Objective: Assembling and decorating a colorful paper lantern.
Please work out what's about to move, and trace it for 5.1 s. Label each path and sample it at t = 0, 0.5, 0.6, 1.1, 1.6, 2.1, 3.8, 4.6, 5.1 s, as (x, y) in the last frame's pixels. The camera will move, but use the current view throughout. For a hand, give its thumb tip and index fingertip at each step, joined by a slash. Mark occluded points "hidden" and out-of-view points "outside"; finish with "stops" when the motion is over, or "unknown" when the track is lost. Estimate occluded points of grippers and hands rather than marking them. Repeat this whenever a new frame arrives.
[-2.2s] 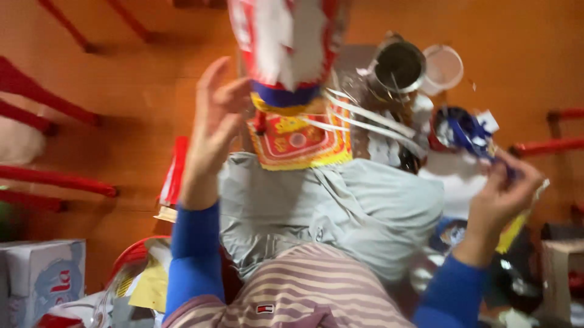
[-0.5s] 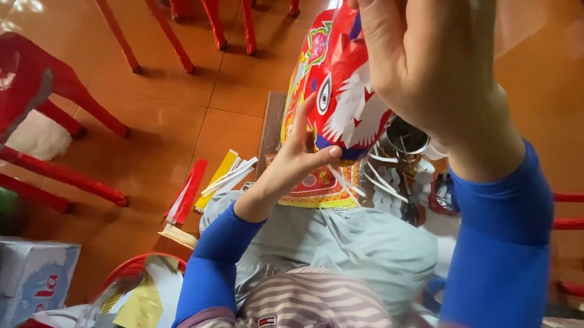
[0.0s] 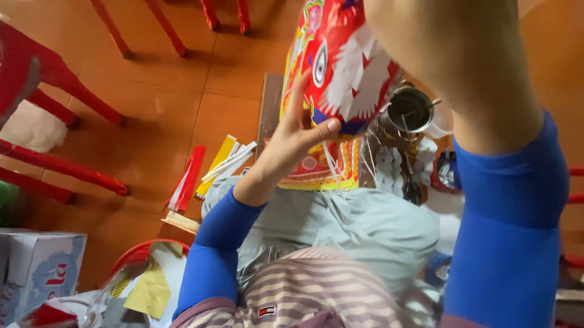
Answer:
thin wooden glue stick: (404, 125) (404, 125) (404, 125) (404, 125) (404, 128) (407, 132) hidden (462, 33) (403, 29)
left hand: (338, 125)/(313, 69) (315, 152)/(294, 87) (282, 152)/(275, 103) (263, 198)/(257, 200) (274, 201)/(265, 197) (267, 197)/(262, 193) (347, 27)/(367, 19) (369, 55)/(407, 10) (366, 51)/(395, 22)

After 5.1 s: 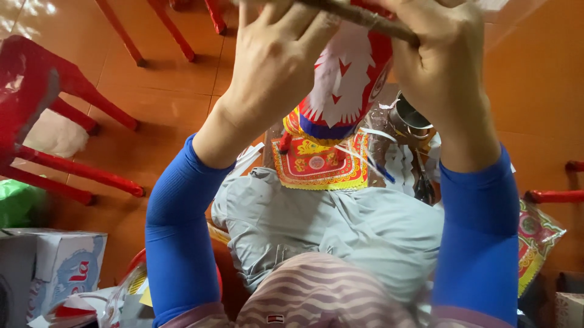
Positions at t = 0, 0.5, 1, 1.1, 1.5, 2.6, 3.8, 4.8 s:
thin wooden glue stick: (360, 16) hidden hidden hidden hidden (403, 130) hidden hidden
bunch of folded red paper ears: hidden hidden hidden hidden hidden outside (362, 209) (424, 213)
right hand: (409, 24)/(373, 2) (454, 96)/(454, 96) (409, 144)/(418, 144) (428, 164)/(435, 166) (506, 308)/(502, 310) outside (374, 212)/(373, 209) (432, 210)/(442, 206)

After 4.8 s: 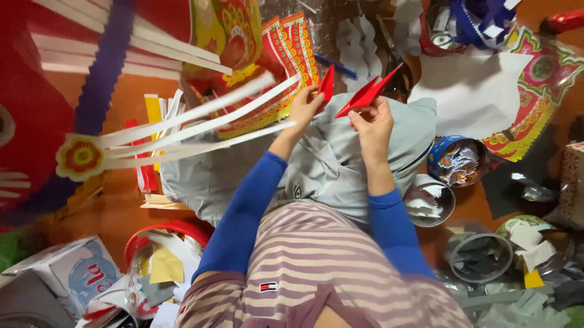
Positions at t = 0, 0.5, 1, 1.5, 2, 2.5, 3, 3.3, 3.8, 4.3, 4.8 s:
thin wooden glue stick: hidden hidden hidden hidden hidden outside outside outside (338, 28) (288, 141) (346, 17)
bunch of folded red paper ears: (367, 94) (315, 78) (312, 64) stops
pointed red paper ear: (326, 87) (307, 119) (282, 108) (287, 137) (281, 146) (265, 128) (260, 118) (254, 119) (253, 118) (259, 123) (254, 128)
left hand: (322, 95)/(321, 88) (303, 111)/(311, 110) (277, 117)/(279, 106) (282, 137)/(285, 136) (276, 146)/(279, 145) (255, 132)/(257, 125) (256, 129)/(259, 119) (254, 129)/(257, 123) (257, 128)/(255, 117) (265, 135)/(256, 119) (260, 139)/(253, 126)
right hand: (350, 111)/(363, 101) (311, 120)/(315, 111) (306, 106)/(302, 97) (286, 133)/(290, 127) (284, 144)/(287, 139) outside outside outside (337, 48)/(340, 37) (313, 157)/(306, 150) (358, 47)/(356, 34)

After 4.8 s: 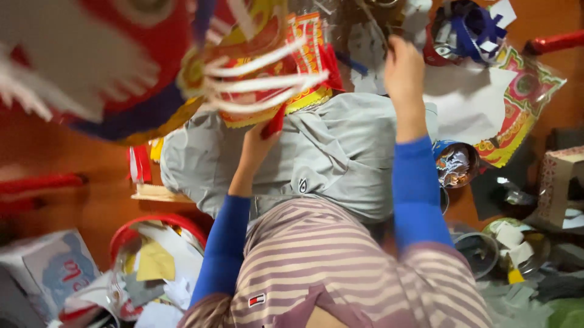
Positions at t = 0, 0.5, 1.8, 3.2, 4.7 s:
thin wooden glue stick: (376, 26) outside outside hidden hidden
pointed red paper ear: (275, 122) (259, 124) (258, 135) (262, 123) (295, 115)
small gold foil piece: hidden hidden hidden (413, 46) (316, 95)
left hand: (279, 133)/(272, 120) (258, 131)/(260, 123) (255, 129)/(256, 119) (258, 131)/(261, 123) (291, 132)/(293, 111)
right hand: (388, 52)/(388, 40) (430, 5)/outside (404, 28)/(409, 13) (413, 43)/(417, 43) (326, 97)/(325, 87)

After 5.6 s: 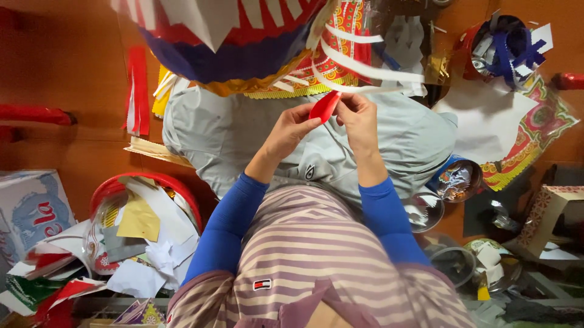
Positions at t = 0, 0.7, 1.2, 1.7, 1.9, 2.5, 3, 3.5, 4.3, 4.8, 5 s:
pointed red paper ear: (324, 108) (330, 110) (322, 109) (320, 107) (323, 107) (319, 105) (320, 104) (318, 108) (287, 95) hidden hidden
pointed red paper ear: hidden hidden hidden hidden hidden hidden hidden hidden (353, 64) (333, 66) (315, 86)
small gold foil piece: (338, 106) hidden hidden hidden hidden (324, 109) (322, 109) (320, 109) hidden hidden hidden
left hand: (319, 121)/(325, 107) (319, 124)/(326, 113) (312, 120)/(320, 114) (312, 119)/(321, 112) (316, 121)/(322, 112) (319, 115)/(320, 108) (314, 108)/(316, 108) (312, 113)/(313, 111) (296, 95)/(289, 79) (304, 95)/(298, 77) (308, 91)/(307, 85)
right hand: (337, 99)/(334, 98) (333, 102)/(335, 105) (341, 101)/(341, 99) (338, 109)/(336, 104) (332, 107)/(331, 105) (323, 107)/(325, 105) (322, 106)/(347, 81) (327, 105)/(355, 71) (360, 66)/(362, 60) (332, 77)/(333, 72) (318, 98)/(317, 93)

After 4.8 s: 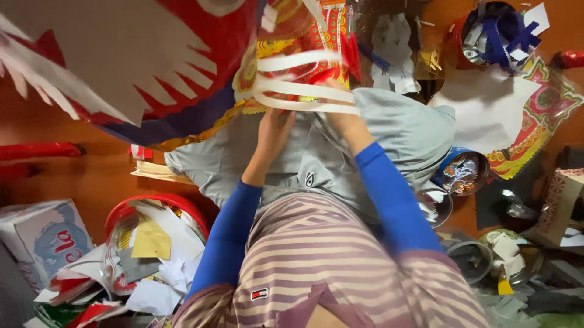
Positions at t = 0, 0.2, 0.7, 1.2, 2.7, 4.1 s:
thin wooden glue stick: hidden hidden hidden outside (376, 96) hidden
pointed red paper ear: (319, 82) (303, 104) (308, 122) (278, 124) (284, 108) (302, 122)
left hand: (294, 113)/(286, 97) (297, 109)/(297, 103) (301, 125)/(303, 117) (279, 119)/(287, 123) (282, 125)/(284, 115) (298, 137)/(299, 119)
right hand: (320, 93)/(321, 88) (306, 116)/(304, 112) (313, 118)/(318, 108) outside (386, 113)/(387, 96) (372, 75)/(363, 57)

